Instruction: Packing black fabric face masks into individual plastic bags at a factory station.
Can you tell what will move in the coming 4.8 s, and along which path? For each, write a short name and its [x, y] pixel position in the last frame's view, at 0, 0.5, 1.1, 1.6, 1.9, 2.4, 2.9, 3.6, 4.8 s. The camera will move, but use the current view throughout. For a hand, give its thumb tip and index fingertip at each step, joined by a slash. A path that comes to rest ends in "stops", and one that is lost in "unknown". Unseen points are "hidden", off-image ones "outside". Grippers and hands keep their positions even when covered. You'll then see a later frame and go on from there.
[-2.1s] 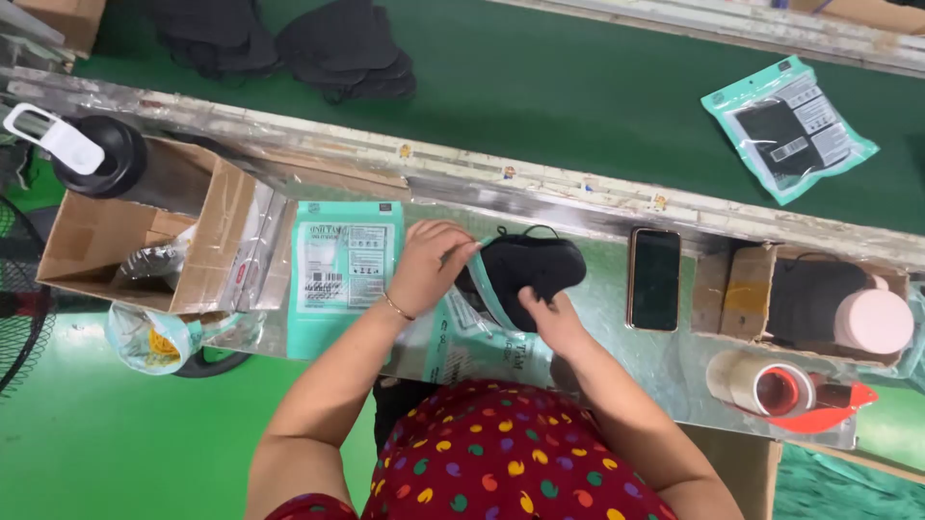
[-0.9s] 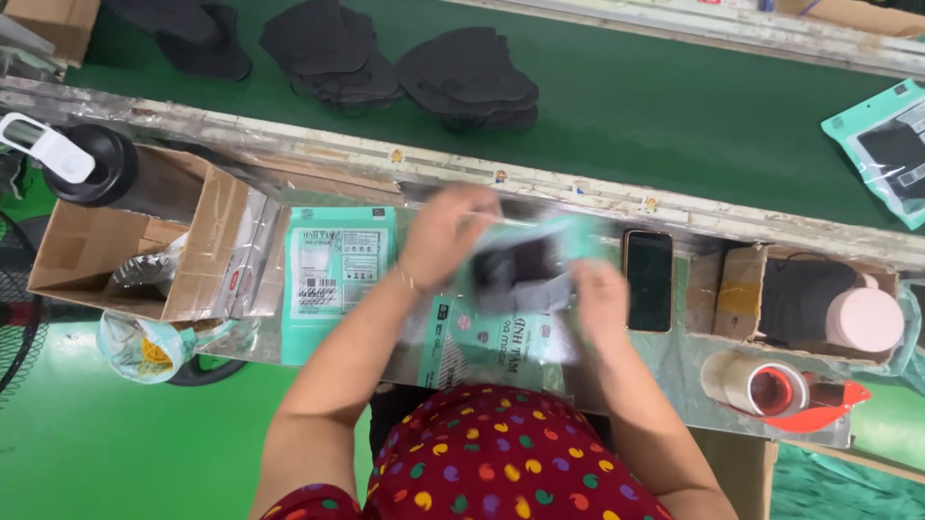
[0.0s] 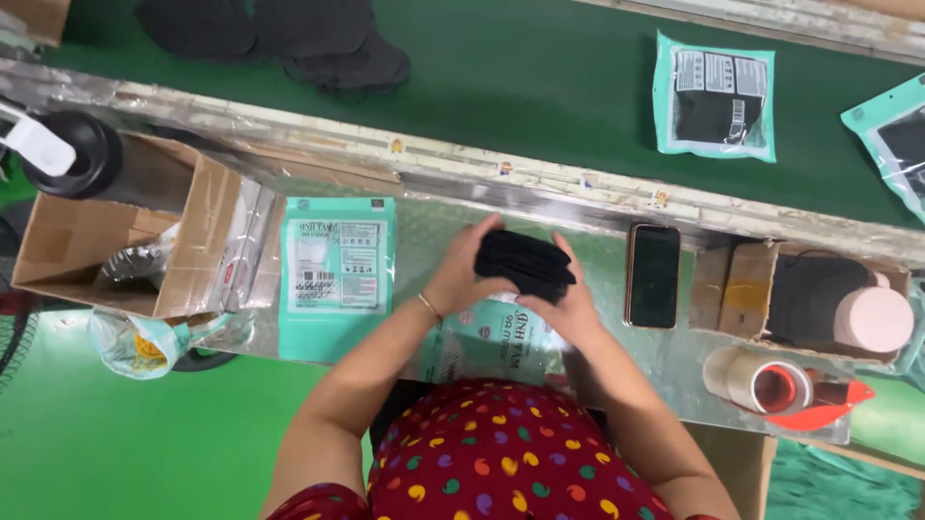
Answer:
stack of black face masks: [523, 264] [534, 312] [533, 286] [555, 257] [532, 268] [479, 297] [479, 325] [824, 146] [824, 146]
teal plastic mask bag: [338, 267] [338, 267] [339, 249] [461, 266] [480, 303] [477, 298] [484, 324] [818, 130] [818, 130]
stack of black face masks: [332, 42] [332, 42] [332, 42] [332, 42] [332, 42] [332, 42] [332, 42] [325, 39] [546, 290]
left hand: [513, 290]/[501, 220] [460, 271]/[470, 251] [346, 202]/[333, 203] [472, 298]/[486, 292] [482, 262]/[474, 239] [496, 257]/[488, 256] [507, 283]/[498, 280] [351, 87]/[337, 63] [396, 243]/[401, 228]
right hand: [521, 300]/[548, 244] [536, 297]/[531, 269] [536, 305]/[523, 284] [534, 273]/[536, 262] [538, 283]/[524, 272] [519, 303]/[527, 316] [519, 296]/[515, 290] [562, 285]/[559, 278] [523, 301]/[521, 273]

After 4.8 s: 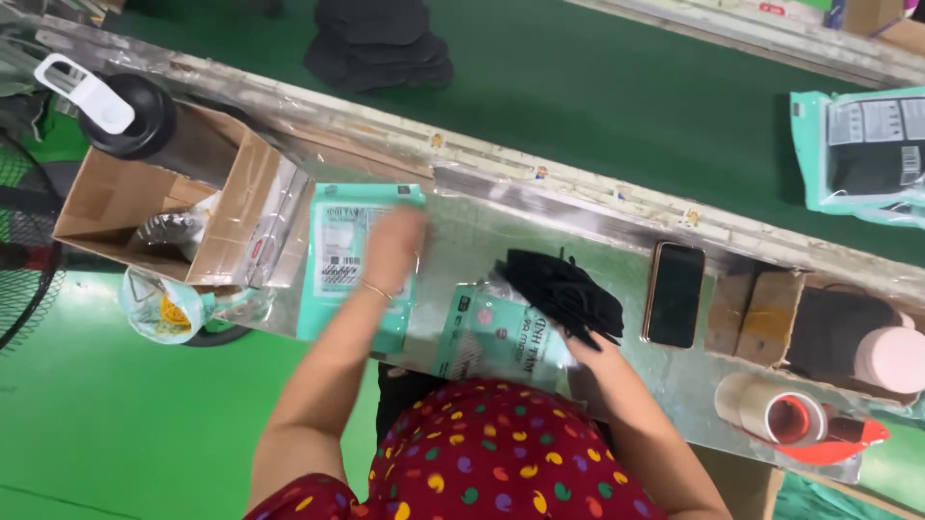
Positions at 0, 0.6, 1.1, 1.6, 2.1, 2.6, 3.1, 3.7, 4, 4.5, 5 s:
stack of black face masks: [564, 293] [559, 279] [559, 289] [573, 273] [536, 299] [506, 327] [500, 324] [497, 322] [644, 186] [872, 152] [872, 152]
teal plastic mask bag: [361, 254] [400, 244] [467, 249] [472, 261] [489, 308] [493, 325] [509, 321] [505, 320] [631, 187] [863, 137] [863, 137]
stack of black face masks: [377, 45] [377, 45] [377, 45] [377, 45] [377, 45] [377, 45] [377, 45] [377, 45] [377, 45] [458, 106] [568, 266]
left hand: [416, 234]/[423, 219] [457, 252]/[459, 247] [487, 293]/[499, 286] [499, 310]/[508, 304] [505, 272]/[502, 268] [530, 282]/[528, 276] [517, 291]/[508, 284] [513, 282]/[509, 276] [444, 143]/[427, 107] [451, 150]/[455, 141] [448, 223]/[454, 204]
right hand: [537, 304]/[538, 275] [541, 301]/[544, 278] [550, 304]/[553, 276] [545, 294]/[548, 275] [514, 331]/[507, 302] [503, 332]/[504, 323] [528, 315]/[528, 299] [534, 299]/[543, 300] [629, 255]/[616, 249] [570, 285]/[599, 259] [555, 286]/[557, 275]

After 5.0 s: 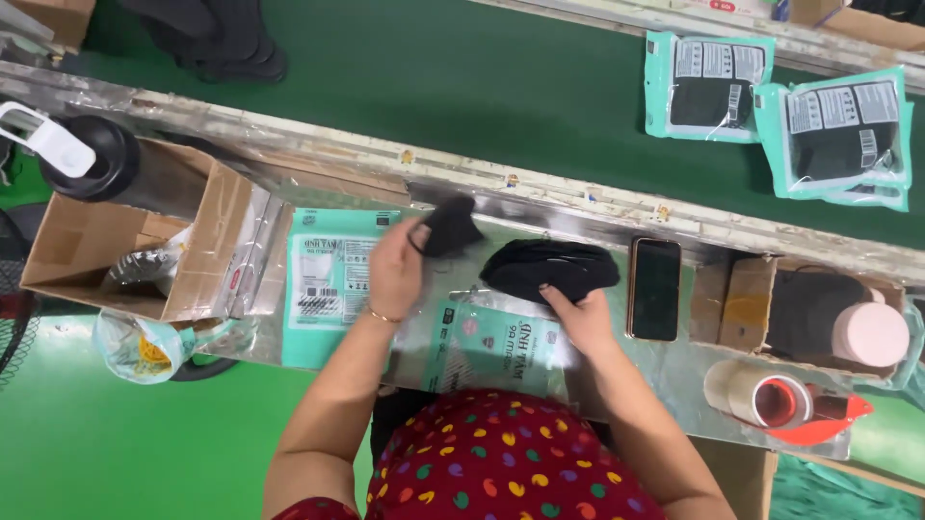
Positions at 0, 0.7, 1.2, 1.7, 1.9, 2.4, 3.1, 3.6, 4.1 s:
stack of black face masks: [551, 270] [515, 294] [529, 286] [528, 296] [557, 274] [502, 320] [473, 341] [564, 225] [720, 115]
teal plastic mask bag: [334, 280] [334, 280] [329, 285] [407, 269] [437, 267] [449, 336] [476, 338] [570, 235] [726, 106]
stack of black face masks: [211, 36] [211, 36] [211, 36] [211, 36] [211, 36] [211, 36] [211, 36] [211, 36] [360, 57]
left hand: [430, 235]/[434, 216] [493, 314]/[485, 248] [356, 224]/[349, 216] [457, 282]/[466, 276] [471, 313]/[483, 306] [487, 299]/[488, 294] [503, 305]/[495, 299] [442, 194]/[426, 164] [376, 92]/[378, 86]
right hand: [542, 290]/[543, 279] [513, 336]/[539, 274] [534, 306]/[529, 285] [517, 319]/[521, 294] [535, 290]/[537, 276] [497, 342]/[492, 313] [515, 316]/[515, 297] [612, 265]/[602, 260] [572, 289]/[570, 283]

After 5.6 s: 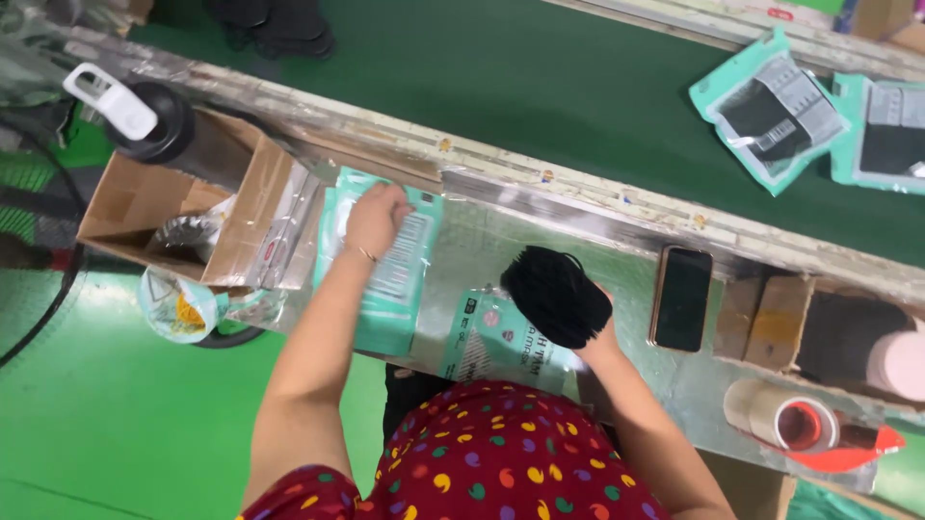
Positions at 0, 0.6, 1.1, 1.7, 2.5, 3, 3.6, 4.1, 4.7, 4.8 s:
stack of black face masks: [556, 296] [589, 288] [561, 293] [547, 305] [550, 328] [559, 330] outside stops
teal plastic mask bag: [384, 243] [503, 262] [548, 299] [553, 290] [562, 323] [563, 330] outside stops
left hand: [407, 211]/[400, 206] [531, 304]/[544, 295] [528, 257]/[525, 259] [541, 250]/[528, 256] [560, 308]/[557, 302] [564, 305]/[561, 297] [598, 332]/[614, 302] [575, 344]/[589, 309] stops
right hand: [549, 312]/[554, 289] [546, 309]/[546, 292] [550, 331]/[542, 313] [563, 328]/[564, 285] [562, 316]/[564, 297] [574, 315]/[587, 312] [794, 375]/[808, 357] outside outside outside

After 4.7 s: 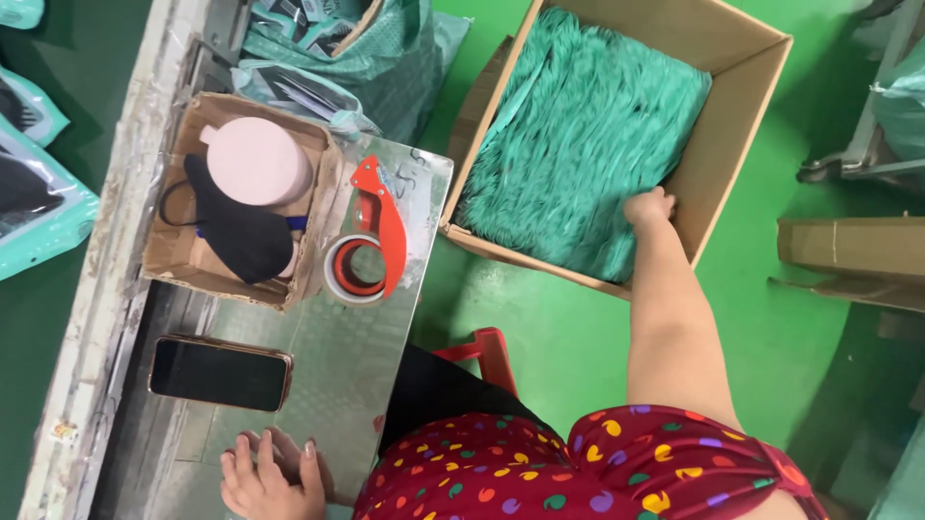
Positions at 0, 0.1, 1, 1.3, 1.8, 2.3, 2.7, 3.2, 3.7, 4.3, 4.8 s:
bundle of teal plastic bags: [665, 176] [665, 176] [692, 170] [698, 174] [686, 169] [678, 125] [551, 198] [546, 194] [546, 194] [538, 172] [525, 202]
left hand: [311, 444]/[266, 435] [309, 444]/[265, 436] [312, 443]/[268, 431] [306, 445]/[262, 432] [303, 443]/[259, 427] [294, 432]/[251, 419] stops
right hand: [632, 201]/[658, 188] [635, 202]/[649, 189] [659, 184]/[678, 185] [664, 187]/[694, 184] [663, 187]/[697, 181] [713, 142]/[755, 108] [567, 229]/[577, 184] [617, 199]/[618, 186] [564, 172]/[577, 147] [558, 180]/[565, 144] [526, 221]/[536, 190]

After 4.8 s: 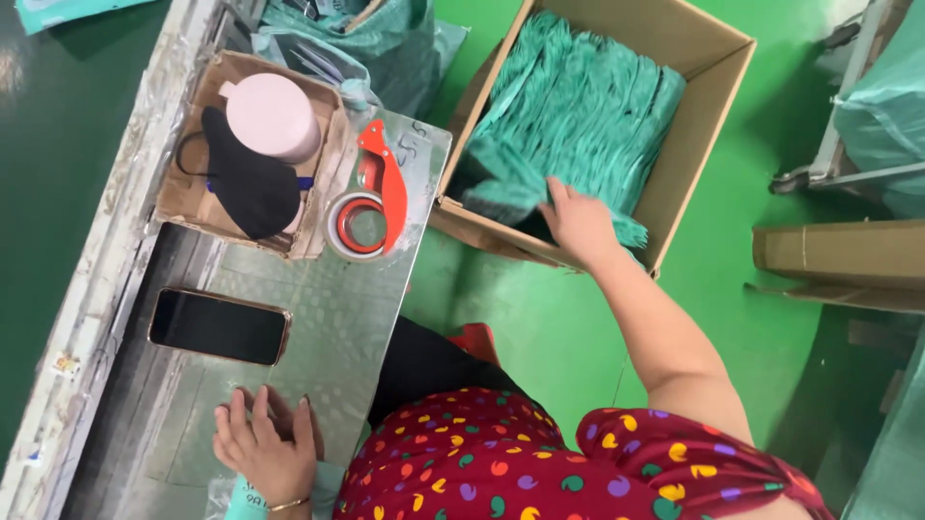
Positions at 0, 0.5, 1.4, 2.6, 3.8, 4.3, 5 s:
stack of black face masks: hidden hidden hidden hidden outside outside [194, 506]
left hand: [303, 405]/[263, 391] [304, 411]/[263, 398] [295, 419]/[255, 409] [298, 447]/[267, 429] outside outside outside
right hand: [539, 210]/[549, 180] [654, 118]/[657, 117] [630, 211]/[635, 179] [578, 179]/[574, 161] [305, 507]/outside [307, 501]/[266, 507] [268, 454]/[240, 450]

